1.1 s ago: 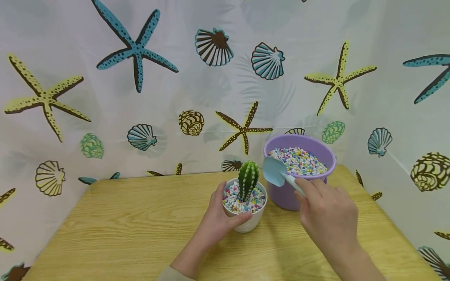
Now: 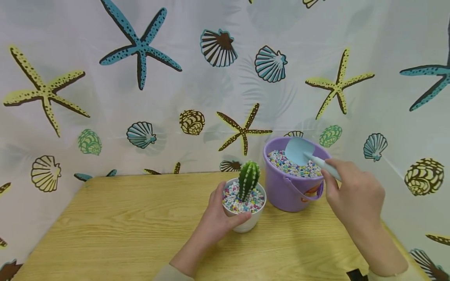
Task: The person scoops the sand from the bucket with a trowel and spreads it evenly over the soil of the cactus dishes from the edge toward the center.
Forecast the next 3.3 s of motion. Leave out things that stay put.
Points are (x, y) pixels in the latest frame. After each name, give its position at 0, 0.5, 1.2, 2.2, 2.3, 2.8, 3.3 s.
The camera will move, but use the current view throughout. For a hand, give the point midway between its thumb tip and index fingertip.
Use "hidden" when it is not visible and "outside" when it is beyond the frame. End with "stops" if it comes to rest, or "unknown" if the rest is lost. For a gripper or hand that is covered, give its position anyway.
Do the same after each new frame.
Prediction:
light blue plastic trowel: (309, 156) (315, 159) (322, 156) (321, 160) (320, 160) (317, 162) (317, 163)
right hand: (304, 163) (307, 161) (312, 158) (310, 161) (309, 161) (305, 161) (308, 156)

